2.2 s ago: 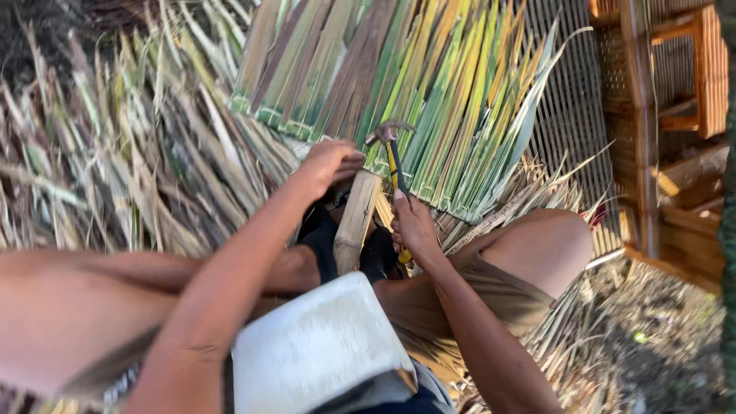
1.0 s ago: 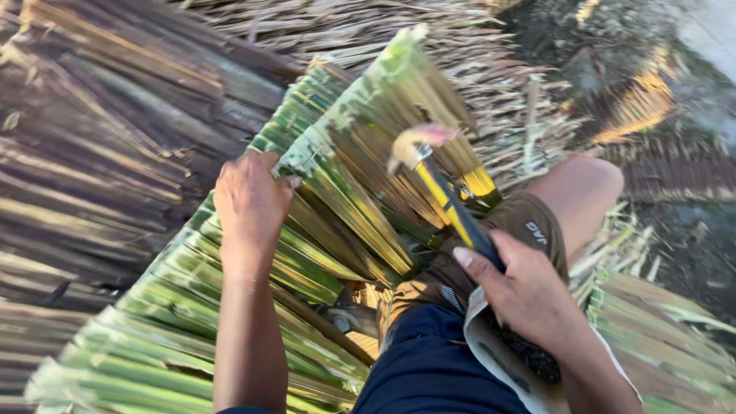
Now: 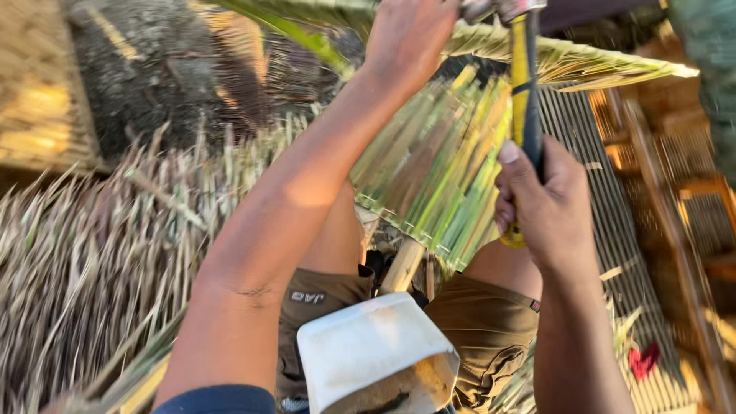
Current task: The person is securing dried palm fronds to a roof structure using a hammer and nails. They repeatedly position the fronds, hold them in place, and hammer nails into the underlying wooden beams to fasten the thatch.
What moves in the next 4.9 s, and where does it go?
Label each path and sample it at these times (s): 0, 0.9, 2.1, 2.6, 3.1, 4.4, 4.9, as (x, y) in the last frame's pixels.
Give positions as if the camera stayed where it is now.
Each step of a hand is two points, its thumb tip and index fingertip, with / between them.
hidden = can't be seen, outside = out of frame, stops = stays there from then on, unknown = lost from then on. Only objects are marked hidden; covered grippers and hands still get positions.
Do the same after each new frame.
claw hammer with yellow and black handle: (523, 103) (507, 159) (496, 171) (535, 221) (548, 236) (518, 198) (533, 169)
green and brown palm thatch panel: (449, 34) (482, 125) (472, 131) (443, 136) (443, 160) (391, 134) (440, 144)
left hand: (437, 47)/(444, 22) (461, 90)/(456, 95) (421, 131)/(418, 130) (418, 156)/(420, 153) (371, 361)/(382, 346) (187, 395)/(195, 375) (407, 217)/(408, 215)
right hand: (505, 145)/(509, 166) (499, 182)/(503, 198) (483, 192)/(489, 200) (502, 228)/(506, 221) (509, 232)/(511, 229) (463, 212)/(472, 203) (488, 180)/(498, 176)

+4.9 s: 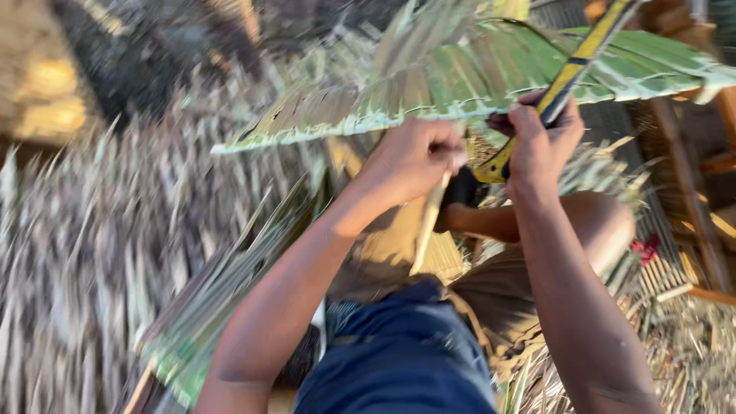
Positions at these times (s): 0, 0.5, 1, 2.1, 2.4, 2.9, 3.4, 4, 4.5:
claw hammer with yellow and black handle: (563, 83) (540, 110) (531, 177) (524, 192) (532, 185) (520, 185) (522, 189) (556, 180) (515, 187)
green and brown palm thatch panel: (471, 80) (508, 62) (472, 63) (469, 75) (462, 76) (461, 80) (450, 89) (445, 95) (435, 92)
left hand: (457, 149)/(457, 148) (457, 126)/(455, 125) (441, 134)/(440, 134) (499, 165)/(501, 162) (496, 170)/(498, 170) (495, 173)/(495, 172) (475, 173)/(472, 176) (473, 176)/(464, 184) (470, 174)/(462, 177)
right hand: (522, 103)/(531, 98) (517, 126)/(523, 124) (529, 196)/(528, 195) (526, 203)/(523, 218) (529, 197)/(526, 210) (523, 201)/(522, 211) (522, 201)/(524, 212) (544, 177)/(536, 188) (530, 203)/(525, 216)

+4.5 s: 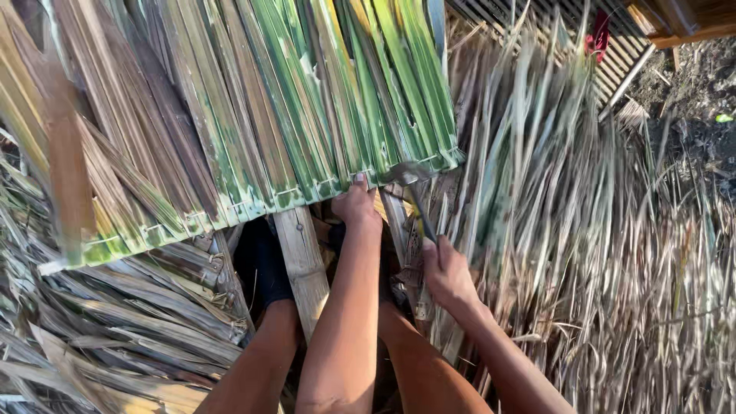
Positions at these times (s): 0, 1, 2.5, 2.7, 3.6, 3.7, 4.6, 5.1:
claw hammer with yellow and black handle: (422, 216) outside outside outside (272, 250) (274, 246) (279, 230) (253, 240)
green and brown palm thatch panel: (236, 103) outside outside outside (139, 101) (124, 104) (169, 115) (207, 106)
left hand: (363, 177)/(355, 179) (210, 374)/(219, 356) outside outside (193, 218)/(186, 213) (179, 209)/(173, 202) (220, 199)/(217, 194) (240, 189)/(237, 185)
right hand: (447, 244)/(446, 260) outside outside outside (284, 282)/(290, 290) (285, 274)/(291, 284) (292, 265)/(314, 265) (254, 271)/(283, 270)

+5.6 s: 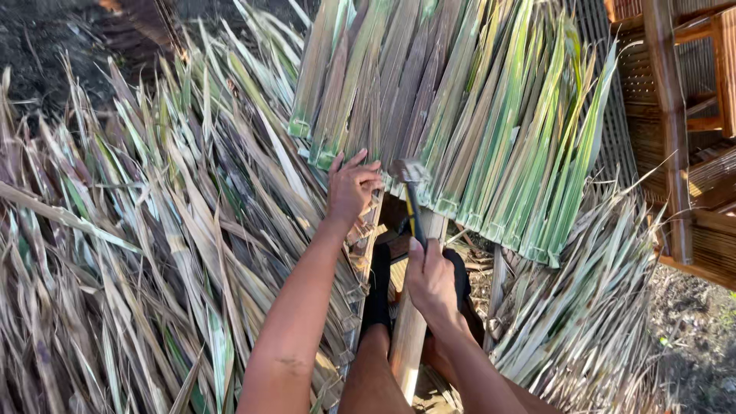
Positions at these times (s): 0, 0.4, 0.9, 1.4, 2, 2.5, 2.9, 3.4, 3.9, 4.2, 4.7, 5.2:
claw hammer with yellow and black handle: (413, 216) (416, 217) (416, 218) (398, 206) (412, 201) (405, 206) (417, 218) (435, 301) hidden outside hidden hidden
green and brown palm thatch panel: (454, 121) (442, 115) (443, 118) (440, 116) (437, 112) (440, 116) (446, 129) (376, 286) stops
left hand: (378, 178)/(380, 179) (342, 165)/(335, 163) (342, 155)/(339, 161) (342, 159)/(333, 171) (340, 158)/(333, 176) (373, 221)/(347, 163) (374, 219)/(346, 164) (325, 263)/(313, 238) outside outside outside outside
right hand: (413, 240)/(420, 253) (416, 243)/(422, 252) (415, 239)/(424, 249) (407, 237)/(417, 242) (418, 244)/(421, 243) (410, 239)/(414, 247) (407, 233)/(416, 230) (452, 347)/(460, 364) unknown

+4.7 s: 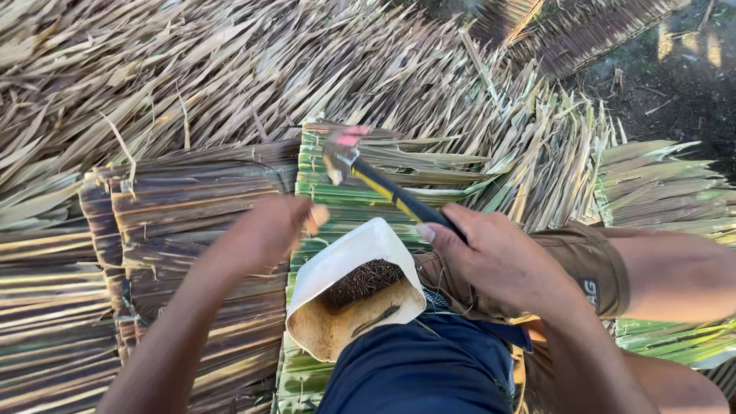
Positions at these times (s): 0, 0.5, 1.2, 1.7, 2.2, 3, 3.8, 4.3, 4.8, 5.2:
claw hammer with yellow and black handle: (400, 198) (349, 184) (389, 133) (506, 132) (671, 250) outside (602, 370) (593, 358) (616, 370) (608, 370)
green palm thatch panel with holes: (374, 207) (374, 206) (342, 188) (371, 188) (458, 143) (681, 219) (594, 255) (627, 266) (619, 264) (612, 260)
left hand: (312, 223)/(311, 228) (310, 200)/(308, 199) (295, 199)/(300, 196) (362, 155)/(368, 154) (548, 90)/(545, 84) (635, 156)/(638, 150) (532, 233)/(534, 233) (570, 268)/(574, 267) (597, 333)/(603, 333) (597, 337)/(597, 338)
right hand: (423, 227)/(443, 236) (375, 212)/(401, 217) (419, 164)/(445, 168) (515, 147)/(541, 179) (671, 267)/(656, 292) outside/(716, 405) (601, 374)/(583, 377) (588, 364)/(570, 370) (607, 378)/(590, 384) (604, 377)/(586, 383)

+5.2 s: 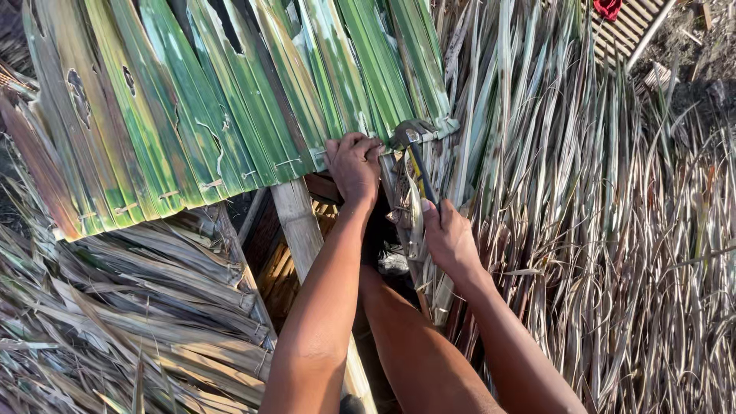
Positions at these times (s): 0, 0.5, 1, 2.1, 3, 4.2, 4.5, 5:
claw hammer with yellow and black handle: (422, 176) (425, 174) (412, 162) (432, 208) (402, 178) hidden outside outside
green palm thatch panel with holes: (236, 98) (240, 101) (228, 93) (228, 99) (232, 98) (50, 337) stops
left hand: (379, 142)/(379, 142) (372, 141)/(378, 140) (375, 145)/(374, 147) (361, 176)/(356, 160) (354, 174)/(350, 153) unknown
right hand: (429, 200)/(437, 221) (424, 197)/(432, 216) (416, 192)/(429, 206) (406, 218)/(414, 220) (414, 198)/(419, 212) unknown

